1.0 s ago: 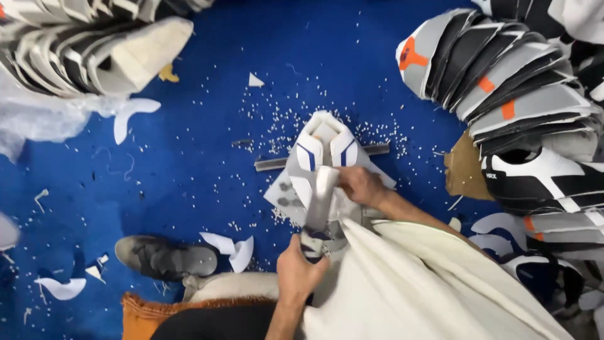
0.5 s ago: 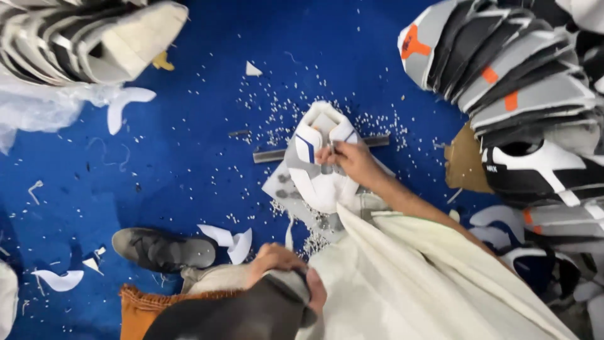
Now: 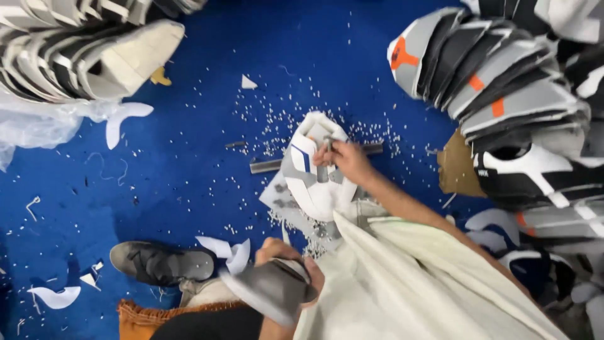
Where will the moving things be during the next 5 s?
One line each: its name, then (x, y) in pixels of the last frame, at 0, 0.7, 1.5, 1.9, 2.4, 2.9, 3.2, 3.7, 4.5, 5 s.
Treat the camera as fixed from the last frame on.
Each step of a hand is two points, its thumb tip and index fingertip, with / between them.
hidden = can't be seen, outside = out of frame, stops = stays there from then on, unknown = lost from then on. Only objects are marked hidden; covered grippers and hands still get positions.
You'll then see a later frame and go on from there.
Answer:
flat metal striking bar with taped handle: (270, 290) (303, 211) (265, 225) (293, 206) (302, 204) outside (299, 216) (295, 213) (288, 264) (208, 327)
thin metal hole punch: (329, 148) (334, 157) (338, 136) (335, 134) (350, 130) (312, 164) hidden hidden (308, 164) (312, 141)
left hand: (312, 256)/(289, 244) (316, 256)/(298, 246) (316, 252)/(289, 247) (318, 251)/(298, 243) (316, 246)/(298, 235) (296, 299)/(267, 293) (307, 258)/(284, 244) (307, 259)/(288, 249) (301, 254)/(279, 249) (297, 286)/(250, 275)
right hand: (329, 157)/(324, 159) (331, 159)/(323, 157) (335, 133)/(330, 136) (329, 142)/(325, 139) (343, 133)/(338, 136) (311, 170)/(309, 173) (310, 185)/(303, 179) (313, 174)/(307, 171) (308, 163)/(302, 162) (309, 144)/(305, 147)

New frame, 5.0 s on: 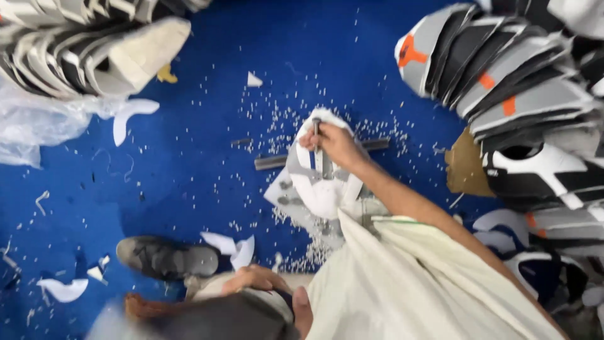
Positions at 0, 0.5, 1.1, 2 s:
flat metal striking bar with taped handle: (212, 319) (255, 218) (277, 237) (296, 249)
thin metal hole punch: (316, 135) (316, 125) (347, 113) (401, 150)
left hand: (300, 280)/(253, 269) (305, 247)/(272, 239) (298, 280)/(278, 270) (295, 264)/(267, 244)
right hand: (312, 138)/(309, 141) (313, 127)/(308, 129) (349, 105)/(340, 109) (394, 151)/(386, 144)

